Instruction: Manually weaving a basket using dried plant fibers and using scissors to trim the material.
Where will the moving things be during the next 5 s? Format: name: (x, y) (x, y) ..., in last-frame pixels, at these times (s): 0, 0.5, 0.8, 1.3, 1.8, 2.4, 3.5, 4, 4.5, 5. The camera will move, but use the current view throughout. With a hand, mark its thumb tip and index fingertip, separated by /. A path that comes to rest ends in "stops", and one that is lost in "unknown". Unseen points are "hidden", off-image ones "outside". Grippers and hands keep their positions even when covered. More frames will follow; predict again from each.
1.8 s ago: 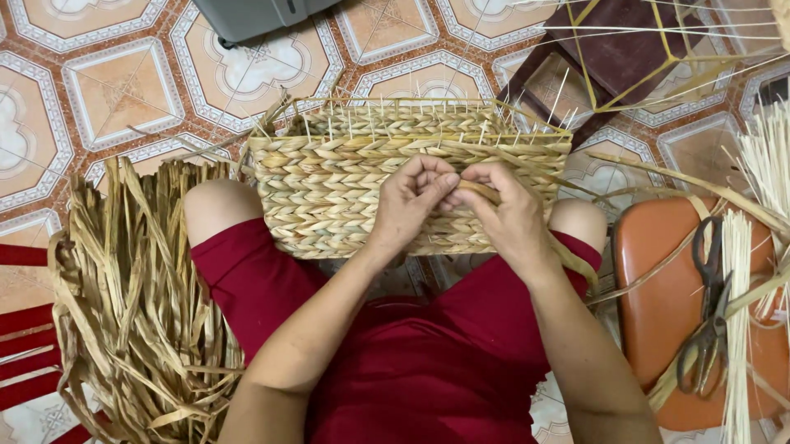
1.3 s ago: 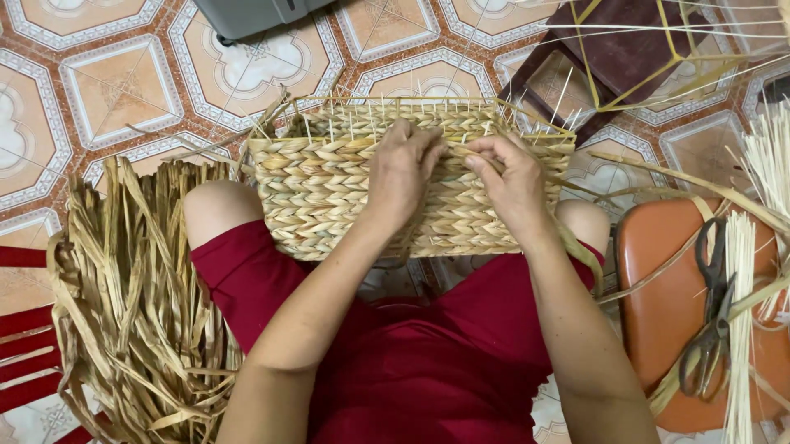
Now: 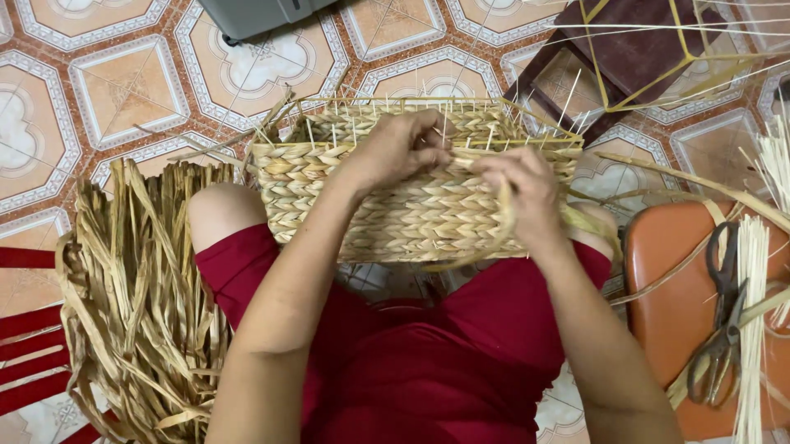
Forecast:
dried fiber weaving strands: (481, 168) (496, 166) (527, 181) (531, 169) (526, 162) (535, 152) (530, 160) (524, 172) (560, 138) (548, 158)
left hand: (444, 147)/(448, 139) (453, 148)/(446, 145) (462, 147)/(458, 140) (443, 137)/(446, 120) (484, 156)/(480, 155) (472, 152)/(471, 147) (460, 138)/(463, 123) (491, 144)/(488, 145) (493, 146)/(482, 146) (504, 149)/(500, 139)
right hand: (482, 176)/(479, 169) (469, 152)/(470, 147) (492, 167)/(498, 143) (563, 177)/(562, 174) (542, 173)/(546, 162) (491, 158)/(491, 163) (546, 169)/(565, 167) (538, 186)/(539, 174) (532, 180)/(534, 165) (506, 166)/(509, 158)

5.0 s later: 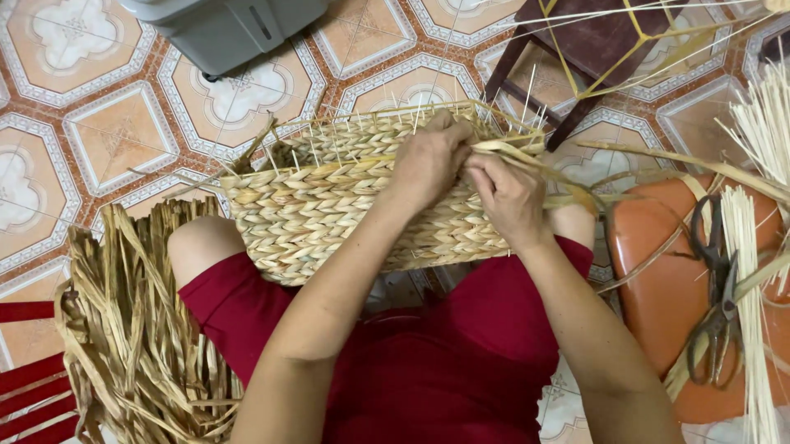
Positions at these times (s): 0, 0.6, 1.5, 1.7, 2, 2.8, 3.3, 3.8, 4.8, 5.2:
dried fiber weaving strands: (512, 153) (504, 165) (504, 160) (503, 167) (506, 161) (507, 155) (501, 156) (496, 145) (491, 163) (486, 158)
left hand: (468, 148)/(463, 139) (456, 150)/(468, 134) (469, 164)/(460, 156) (473, 158)/(460, 150) (466, 153)/(456, 149) (458, 139)/(456, 131) (452, 144)/(457, 135) (451, 147)/(456, 139) (454, 148)/(455, 142) (431, 148)/(428, 136)
right hand: (471, 165)/(473, 157) (519, 175)/(534, 169) (530, 162)/(532, 163) (526, 186)/(528, 184) (530, 162)/(530, 169) (539, 141)/(536, 150) (531, 165)/(530, 172) (464, 165)/(469, 151) (490, 175)/(505, 163) (503, 156)/(515, 153)

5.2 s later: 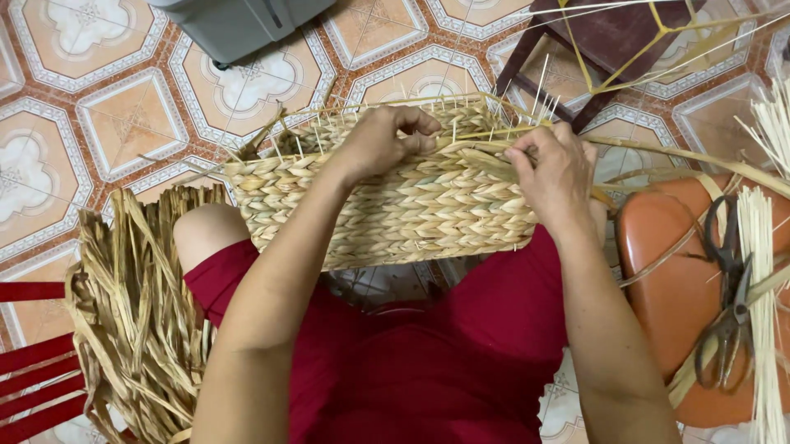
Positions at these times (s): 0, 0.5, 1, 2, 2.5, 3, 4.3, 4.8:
dried fiber weaving strands: (491, 154) (488, 157) (519, 162) (542, 152) (548, 142) (536, 154) (535, 131) (536, 147)
left hand: (435, 144)/(433, 131) (445, 153)/(433, 145) (422, 139)/(416, 120) (475, 144)/(470, 141) (483, 138)/(478, 134) (494, 147)/(495, 139) (499, 134)/(492, 127) (508, 144)/(512, 139)
right hand: (508, 153)/(521, 150) (508, 155)/(521, 153) (566, 149)/(583, 146) (507, 168)/(503, 149) (489, 162)/(494, 162) (561, 156)/(579, 151) (508, 149)/(513, 142) (539, 162)/(553, 128)

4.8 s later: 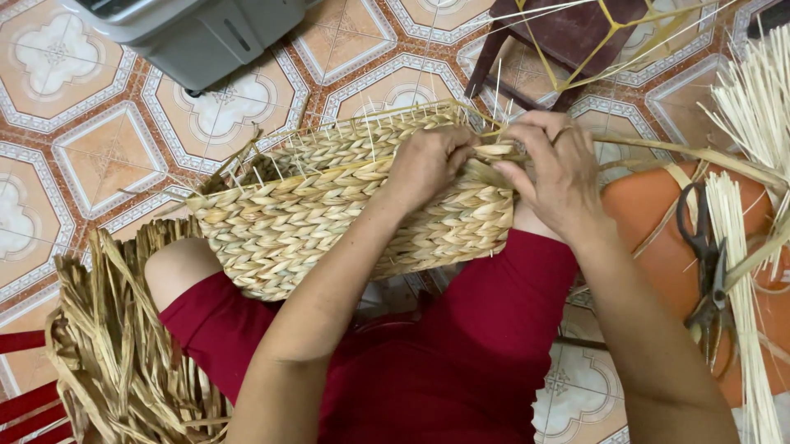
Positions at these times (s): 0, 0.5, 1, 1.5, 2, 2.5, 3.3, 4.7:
dried fiber weaving strands: (499, 152) (513, 151) (504, 163) (529, 122) (519, 111) (525, 146) (519, 150) (511, 128)
left hand: (472, 150)/(476, 144) (454, 153)/(467, 129) (475, 137)/(475, 136) (493, 143)/(485, 136) (487, 130)/(477, 130) (506, 137)/(508, 133) (490, 125)/(479, 132) (499, 175)/(500, 157)
right hand: (503, 166)/(511, 132) (561, 144)/(555, 142) (507, 189)/(518, 163) (550, 130)/(555, 115) (507, 145)/(508, 139) (546, 142)/(549, 148) (539, 162)/(542, 150) (515, 162)/(505, 146)

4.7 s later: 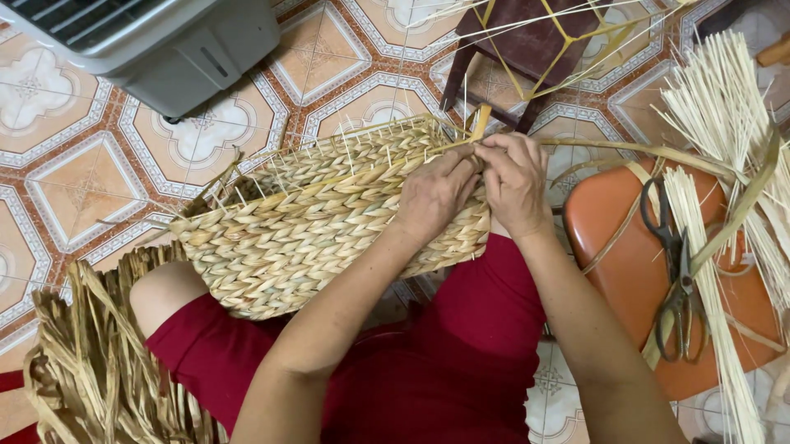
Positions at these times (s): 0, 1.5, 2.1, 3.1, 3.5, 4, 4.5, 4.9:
dried fiber weaving strands: (484, 133) (481, 129) (492, 129) (483, 143) (499, 142) (519, 140) (529, 143) (501, 119)
left hand: (475, 178)/(475, 161) (470, 156)/(460, 147) (478, 168)/(456, 140) (467, 163)/(456, 147) (471, 155)/(462, 146) (461, 161)/(458, 145) (458, 160)/(455, 134) (458, 163)/(456, 137)
right hand: (491, 165)/(480, 150) (483, 144)/(474, 143) (482, 138)/(475, 136) (515, 132)/(503, 122) (530, 127)/(525, 125) (584, 127)/(574, 118) (601, 132)/(591, 129) (501, 123)/(490, 131)

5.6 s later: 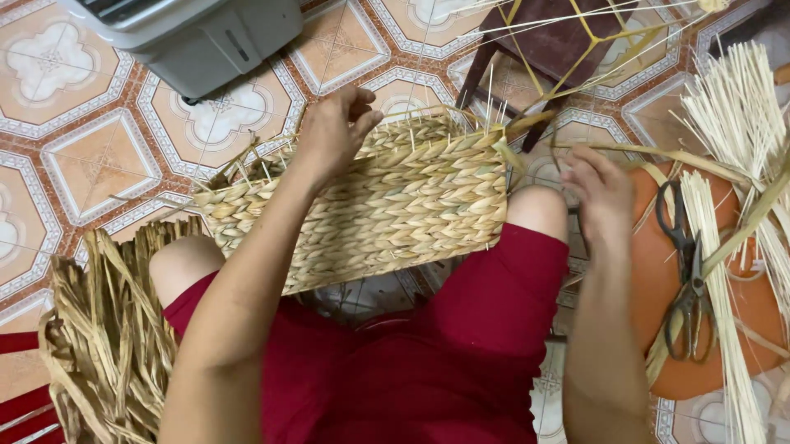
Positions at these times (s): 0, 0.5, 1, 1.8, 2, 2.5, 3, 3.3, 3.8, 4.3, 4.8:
metal scissors: (691, 298) (681, 297) (682, 300) (591, 226) (529, 182) (506, 166) (537, 144) (499, 170) (486, 156) (486, 157) (436, 158)
left hand: (378, 114)/(369, 100) (237, 196)/(243, 190) (232, 233)/(237, 223) (247, 237)/(255, 228) (247, 236)/(256, 227) (249, 237)/(258, 226) stops
right hand: (580, 164)/(578, 149) (684, 307)/(689, 303) (675, 316)/(703, 309) (595, 261)/(622, 211) (542, 218)/(556, 165) (529, 191)/(534, 155) (540, 178)/(558, 135) (511, 205)/(525, 157) (501, 186)/(514, 145) (505, 193)/(514, 150) (461, 190)/(463, 146)

